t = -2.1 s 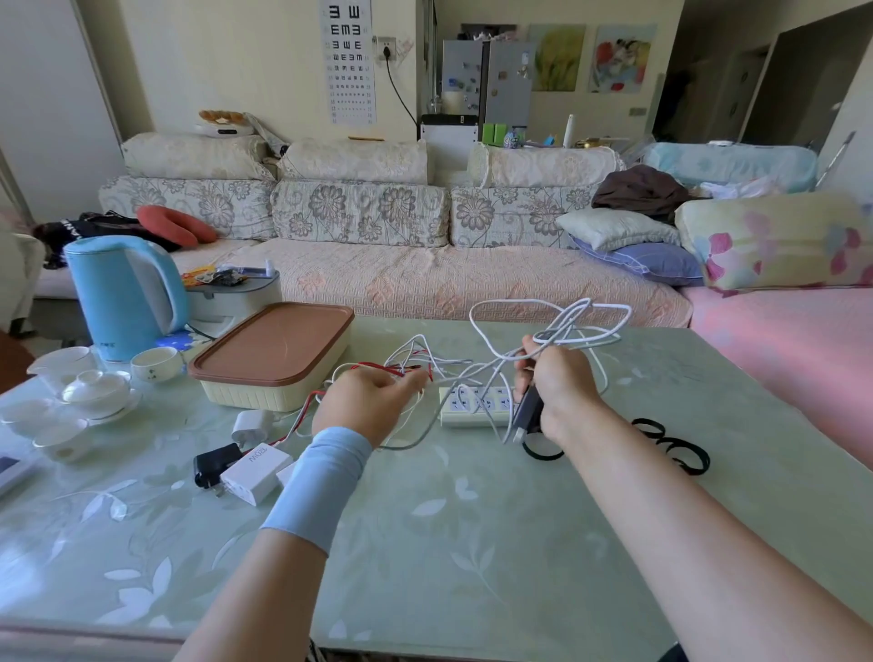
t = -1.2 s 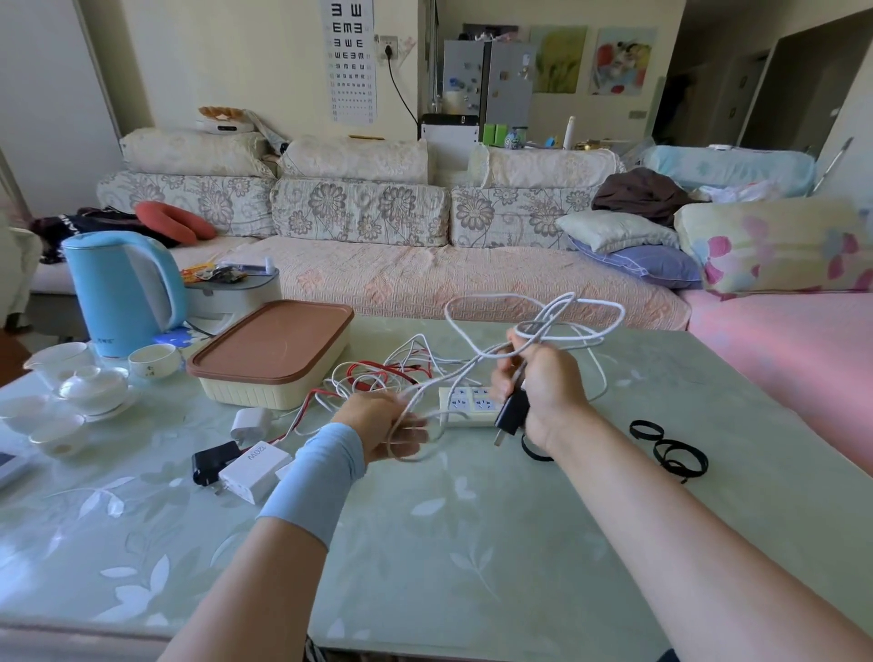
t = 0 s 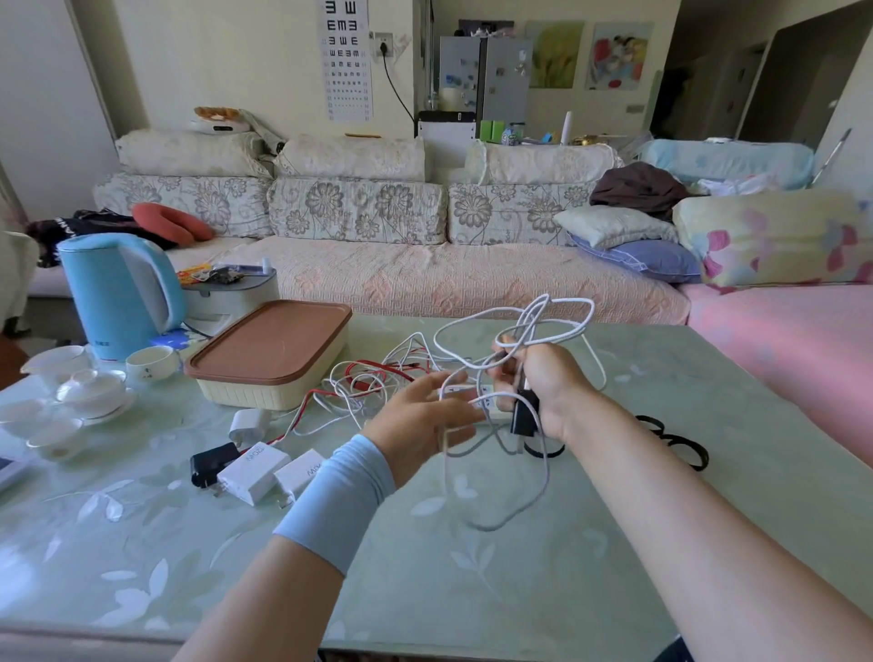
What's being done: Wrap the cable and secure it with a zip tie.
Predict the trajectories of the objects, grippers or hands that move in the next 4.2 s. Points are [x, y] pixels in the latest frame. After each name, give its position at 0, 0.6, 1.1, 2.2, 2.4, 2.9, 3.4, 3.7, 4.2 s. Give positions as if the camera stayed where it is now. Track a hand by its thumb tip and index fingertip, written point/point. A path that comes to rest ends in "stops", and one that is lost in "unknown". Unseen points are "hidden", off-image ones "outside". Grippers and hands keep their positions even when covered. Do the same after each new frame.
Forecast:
white cable with black charger plug: [516, 385] [495, 387] [476, 393] [463, 396] [460, 389] [458, 430] [464, 396] [465, 431] [443, 432]
left hand: [478, 414]/[475, 385] [439, 376]/[447, 392] [346, 369]/[360, 385] [387, 350]/[399, 376] [366, 349]/[368, 377] [363, 345]/[347, 372] [392, 353]/[388, 374] [372, 349]/[390, 357] [349, 355]/[374, 345]
right hand: [498, 348]/[494, 360] [470, 377]/[468, 403] [488, 386]/[478, 420] [419, 397]/[426, 376] [440, 395]/[454, 394] [457, 437]/[461, 466] [507, 360]/[494, 383] [466, 426]/[457, 463] [407, 489]/[412, 481]

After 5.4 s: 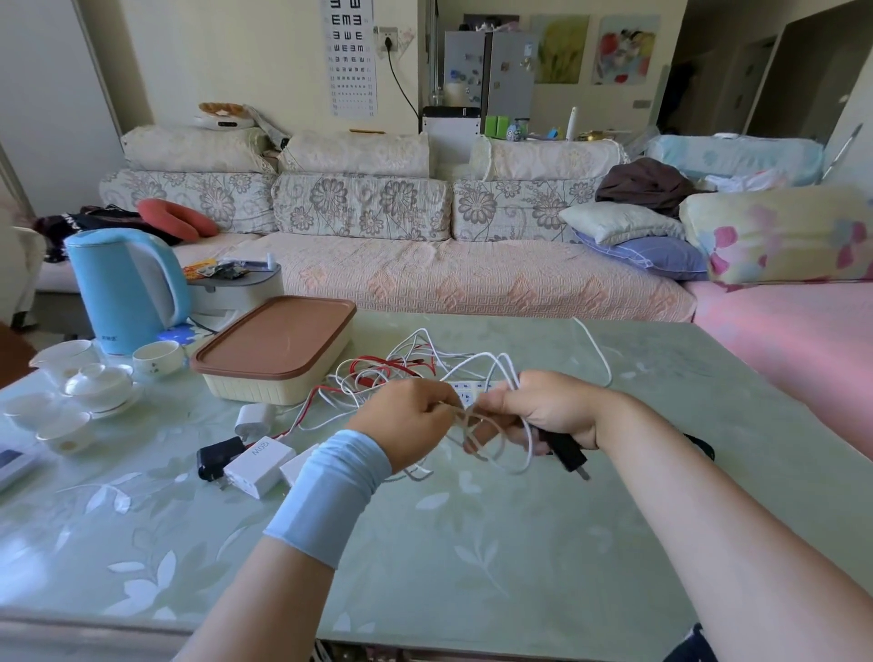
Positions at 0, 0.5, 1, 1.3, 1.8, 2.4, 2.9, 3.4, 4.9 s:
white cable with black charger plug: [502, 420] [484, 420] [449, 455] [456, 444] [487, 445] [471, 399] [468, 398] [478, 404] [448, 427]
left hand: [446, 409]/[465, 417] [410, 374]/[400, 400] [448, 406]/[426, 416] [453, 397]/[408, 408] [486, 429]/[503, 401] [450, 388]/[444, 406] [461, 418]/[445, 433] [453, 381]/[458, 407] [393, 363]/[380, 382]
right hand: [477, 397]/[474, 427] [479, 409]/[498, 440] [434, 465]/[449, 469] [479, 464]/[490, 488] [477, 425]/[496, 451] [512, 361]/[505, 384] [511, 382]/[488, 390] [479, 364]/[474, 392] [427, 490]/[441, 490]

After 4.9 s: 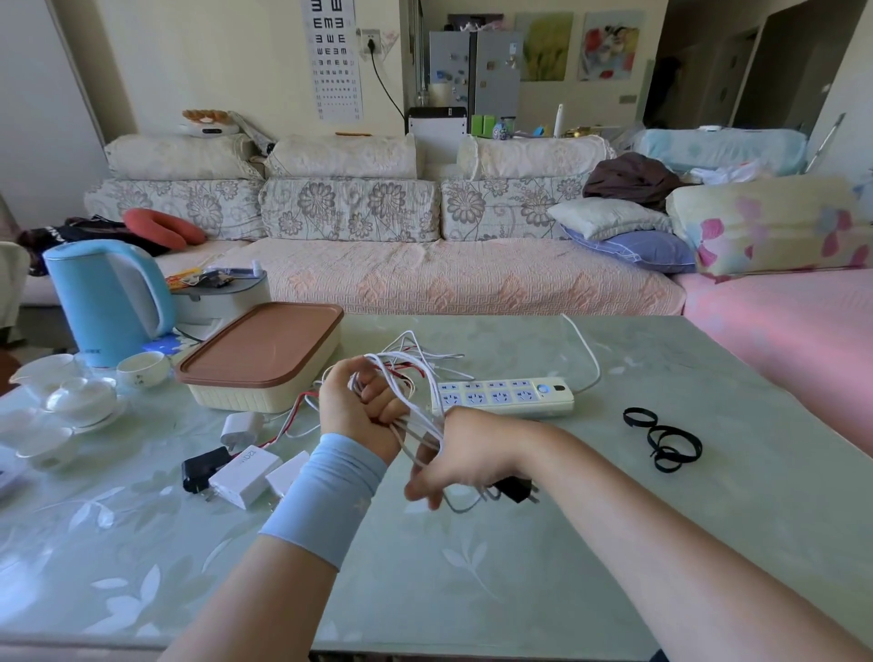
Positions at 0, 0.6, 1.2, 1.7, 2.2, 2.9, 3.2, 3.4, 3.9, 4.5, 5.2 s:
white cable with black charger plug: [430, 430] [444, 412] [463, 439] [459, 436] [455, 439] [424, 418] [416, 412] [435, 410] [434, 418] [417, 430] [422, 389]
left hand: [374, 367]/[360, 387] [389, 371]/[371, 391] [426, 376]/[428, 359] [463, 449]/[457, 447] [460, 425]/[435, 450] [417, 370]/[414, 394] [418, 352]/[412, 388] [424, 358]/[436, 378] [410, 353]/[440, 379] [428, 351]/[405, 346] [450, 385]/[469, 391]
right hand: [409, 494]/[424, 494] [455, 462]/[464, 476] [450, 446]/[451, 467] [475, 443]/[473, 449] [468, 437]/[447, 445] [445, 406]/[428, 425] [396, 442]/[400, 420] [409, 438]/[424, 403] [400, 455]/[395, 438] [394, 451]/[380, 466] [415, 443]/[414, 441]

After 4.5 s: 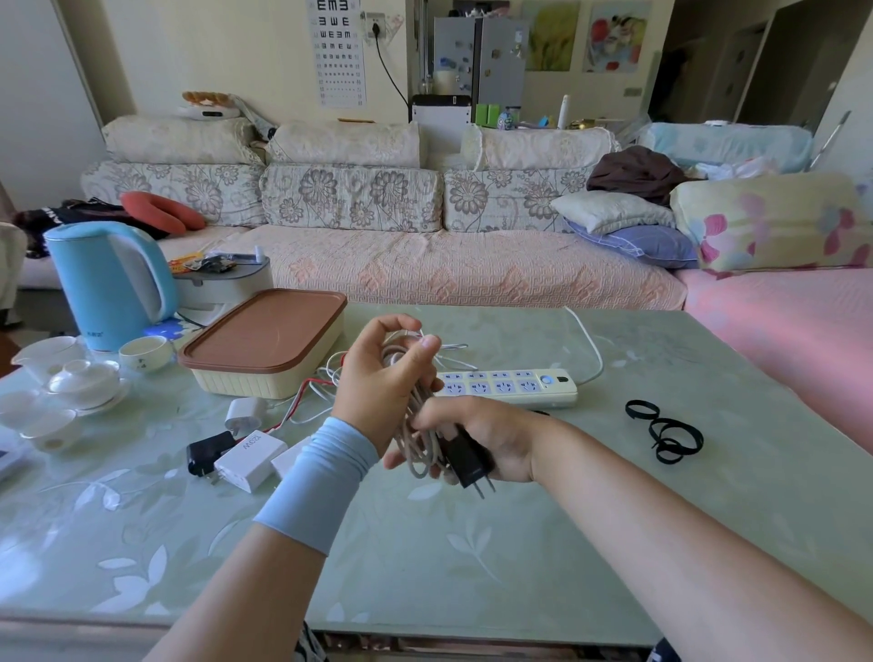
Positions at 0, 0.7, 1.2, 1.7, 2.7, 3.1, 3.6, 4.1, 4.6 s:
white cable with black charger plug: [427, 416] [432, 376] [413, 378] [426, 398] [456, 391] [434, 379] [451, 400] [471, 443] [472, 439]
black cable tie strap: hidden hidden [539, 428] [484, 355] [412, 364] [438, 372] [445, 394] [458, 413] [459, 414]
left hand: [439, 338]/[415, 332] [460, 372]/[477, 379] [434, 368]/[432, 387] [449, 395]/[441, 405] [459, 356]/[481, 394] [413, 338]/[457, 370] [442, 359]/[449, 399] [487, 418]/[472, 422] [475, 397]/[452, 420]
right hand: [404, 436]/[390, 451] [424, 429]/[422, 427] [545, 399]/[541, 411] [495, 370]/[495, 376] [451, 374]/[463, 380] [465, 380]/[469, 388] [472, 391]/[474, 397] [470, 408]/[460, 407] [472, 412]/[472, 414]

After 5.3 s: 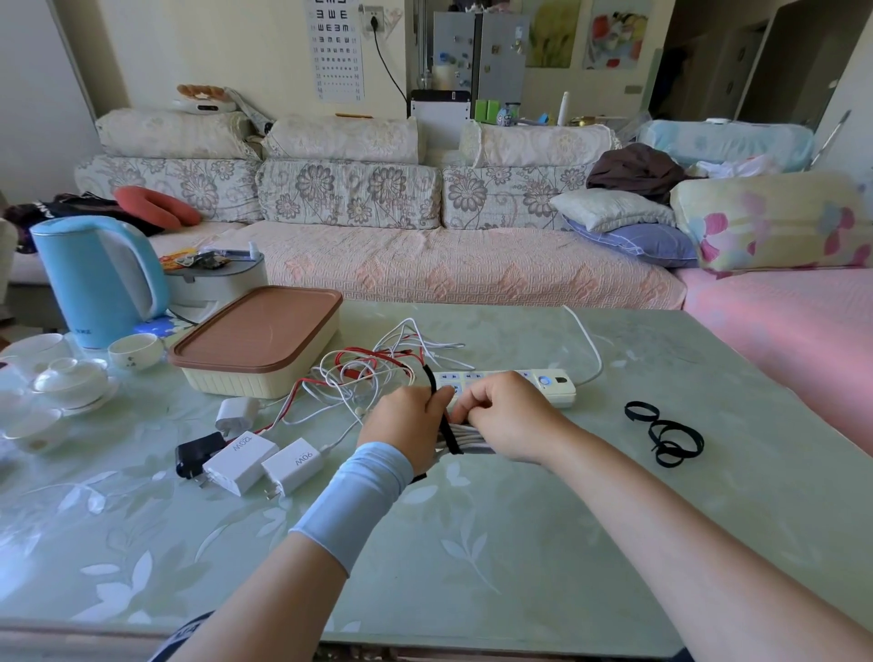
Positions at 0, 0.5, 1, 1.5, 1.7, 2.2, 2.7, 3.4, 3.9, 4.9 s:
white cable with black charger plug: [457, 440] [436, 447] [466, 391] [484, 406] [490, 418] [478, 428] [449, 443] [411, 434] [442, 428] [451, 399]
black cable tie strap: [443, 420] [439, 406] [440, 369] [472, 380] [480, 393] [465, 400] [452, 402] [408, 399] [442, 389] [450, 401]
left hand: [445, 386]/[435, 420] [448, 382]/[434, 426] [447, 369]/[447, 370] [472, 372]/[465, 373] [480, 386]/[469, 390] [475, 398]/[470, 416] [448, 391]/[449, 414] [409, 386]/[415, 408] [448, 386]/[441, 411] [445, 383]/[447, 409]
right hand: [477, 414]/[450, 430] [449, 430]/[445, 422] [479, 361]/[453, 367] [480, 373]/[472, 381] [482, 385]/[476, 400] [481, 376]/[481, 394] [467, 374]/[462, 386] [421, 405]/[420, 409] [450, 420]/[455, 413] [448, 404]/[457, 372]

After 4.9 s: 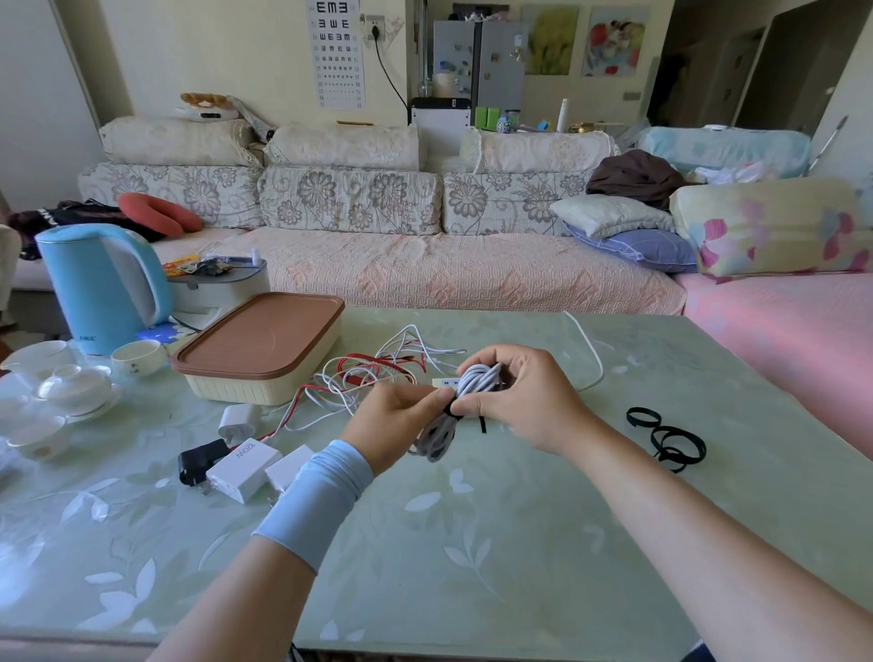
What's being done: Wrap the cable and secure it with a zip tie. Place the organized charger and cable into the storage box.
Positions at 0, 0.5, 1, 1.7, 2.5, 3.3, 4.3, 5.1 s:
white cable with black charger plug: [454, 407] [447, 417] [438, 423] [417, 431] [440, 440] [399, 419] [107, 512] [66, 516]
black cable tie strap: [453, 408] [460, 406] [460, 399] [439, 404] [447, 434] [389, 415] [73, 515] [57, 514]
white charger with white cable: [288, 468] [288, 468] [288, 468] [288, 468] [288, 468] [288, 468] [288, 468] [255, 470]
left hand: [448, 391]/[449, 416] [446, 387]/[461, 401] [453, 415]/[467, 412] [436, 415]/[446, 407] [450, 432]/[447, 426] [383, 419]/[385, 344] [68, 515]/[106, 466] [256, 496]/[261, 434]
right hand: [451, 411]/[460, 380] [448, 387]/[458, 376] [458, 368]/[455, 349] [444, 405]/[440, 405] [451, 439]/[435, 382] [393, 424]/[389, 424] [120, 525]/[131, 483] [256, 501]/[259, 443]

